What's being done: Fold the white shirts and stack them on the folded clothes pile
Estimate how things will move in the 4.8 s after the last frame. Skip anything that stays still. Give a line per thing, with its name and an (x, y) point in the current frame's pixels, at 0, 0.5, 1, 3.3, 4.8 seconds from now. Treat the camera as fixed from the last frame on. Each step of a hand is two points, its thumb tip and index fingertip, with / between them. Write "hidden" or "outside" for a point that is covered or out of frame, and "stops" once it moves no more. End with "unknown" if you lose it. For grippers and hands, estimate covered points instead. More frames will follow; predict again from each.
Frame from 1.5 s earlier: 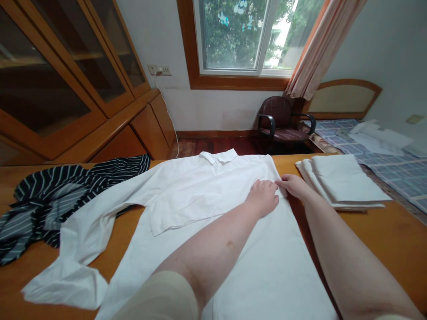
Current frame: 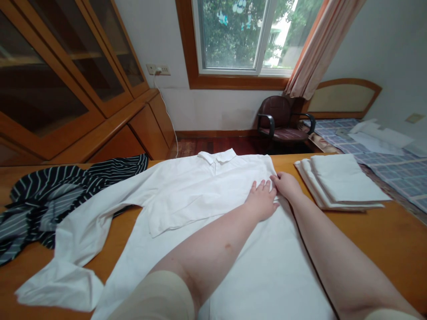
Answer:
white long-sleeved collared shirt: (213, 212) (215, 212) (215, 213) (215, 225) (211, 217)
left hand: (280, 204)/(276, 187) (282, 207)/(279, 191) (276, 198)/(268, 181) unknown
right hand: (271, 176)/(274, 182) (274, 171)/(275, 177) (280, 171)/(277, 163) (274, 165)/(273, 169) (269, 175)/(276, 185)

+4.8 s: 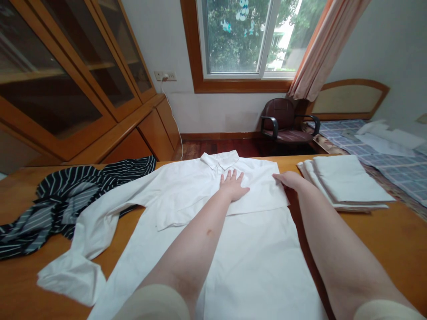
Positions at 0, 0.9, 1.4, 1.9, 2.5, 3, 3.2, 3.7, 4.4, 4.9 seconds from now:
white long-sleeved collared shirt: (215, 216) (212, 220) (213, 221) (215, 219) (215, 220) (214, 220) (214, 220) (215, 221) (213, 221) (211, 224)
left hand: (250, 188)/(242, 173) (176, 196)/(172, 196) (171, 192)/(167, 195) (167, 188)/(166, 190) (198, 215)/(198, 192) (198, 214)/(199, 193) (198, 214)/(199, 193) (196, 213)/(197, 193) (110, 201)/(99, 209) (150, 189)/(151, 184)
right hand: (272, 175)/(279, 186) (278, 175)/(280, 181) (276, 180)/(278, 188) (281, 177)/(281, 185) (278, 181)/(282, 183) (265, 184)/(271, 174) (271, 180)/(281, 170) (267, 183)/(276, 173) (247, 207)/(243, 189) (247, 208)/(243, 189)

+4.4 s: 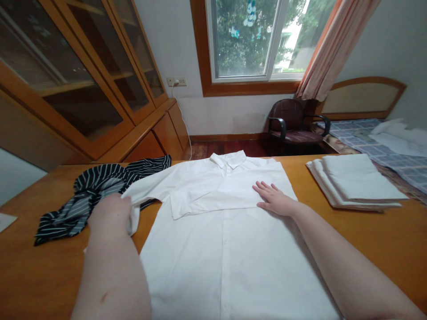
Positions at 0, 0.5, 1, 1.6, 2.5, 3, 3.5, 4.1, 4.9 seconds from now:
left hand: (136, 193)/(127, 200) (172, 182)/(172, 178) (194, 192)/(192, 187) (178, 179)/(180, 174) (177, 196)/(183, 186) (184, 194)/(187, 192) (193, 194)/(186, 192) (190, 194)/(187, 193) (167, 198)/(173, 198)

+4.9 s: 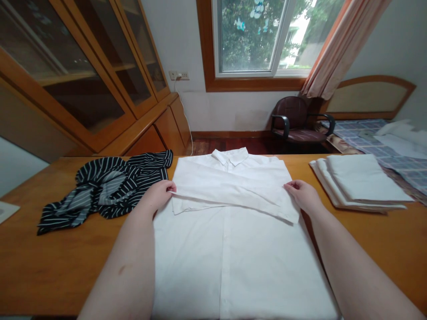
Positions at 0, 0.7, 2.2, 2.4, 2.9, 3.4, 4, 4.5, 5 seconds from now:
left hand: (169, 193)/(175, 193) (165, 190)/(167, 192) (168, 194)/(168, 193) (169, 193)/(166, 195) (163, 193)/(166, 192) (171, 184)/(171, 177) (173, 179)/(171, 186) (177, 183)/(174, 186) (182, 162)/(182, 160)
right hand: (284, 185)/(287, 188) (281, 188)/(285, 194) (284, 185)/(288, 194) (278, 191)/(283, 194) (278, 190)/(282, 196) (279, 192)/(283, 199) (281, 194)/(283, 200) (282, 192)/(288, 191) (178, 212)/(183, 192)

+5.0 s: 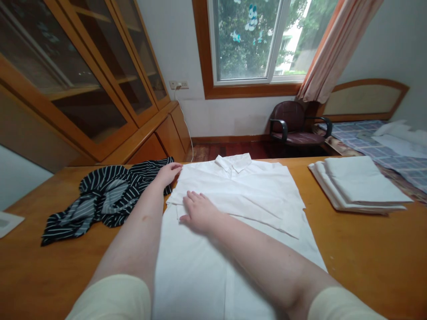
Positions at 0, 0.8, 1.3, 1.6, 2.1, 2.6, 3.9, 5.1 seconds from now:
white long-sleeved collared shirt: (231, 226) (234, 226) (232, 224) (233, 225) (233, 222) (233, 222) (234, 225) (238, 250)
left hand: (183, 169)/(183, 167) (184, 169)/(184, 166) (190, 186)/(196, 181) (195, 187)/(194, 177) (196, 176)/(188, 171) (197, 174)/(186, 169) (205, 181)/(202, 171) (216, 173)/(213, 165)
right hand: (179, 219)/(184, 199) (181, 229)/(184, 205) (185, 228)/(185, 205) (208, 207)/(209, 194) (244, 204)/(247, 187) (245, 202)/(247, 187) (261, 193)/(264, 182) (251, 171)/(251, 173)

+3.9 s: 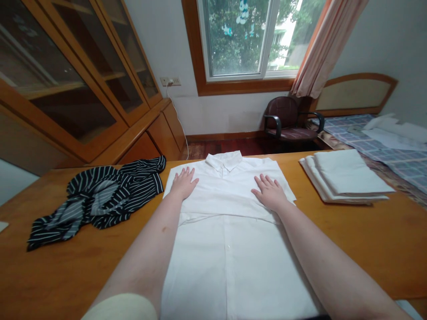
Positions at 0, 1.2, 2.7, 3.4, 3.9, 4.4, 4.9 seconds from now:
white long-sleeved collared shirt: (227, 221) (231, 245) stops
left hand: (198, 179)/(195, 169) (209, 171)/(206, 162) (209, 173)/(214, 169) (212, 171)/(214, 165) (215, 176)/(214, 168) (212, 170)/(212, 173) (217, 177)/(219, 172)
right hand: (253, 189)/(256, 178) (243, 167)/(243, 170) (224, 180)/(225, 182) (223, 181)/(225, 184) (237, 168)/(238, 160) (239, 166)/(242, 173) (236, 173)/(239, 173)

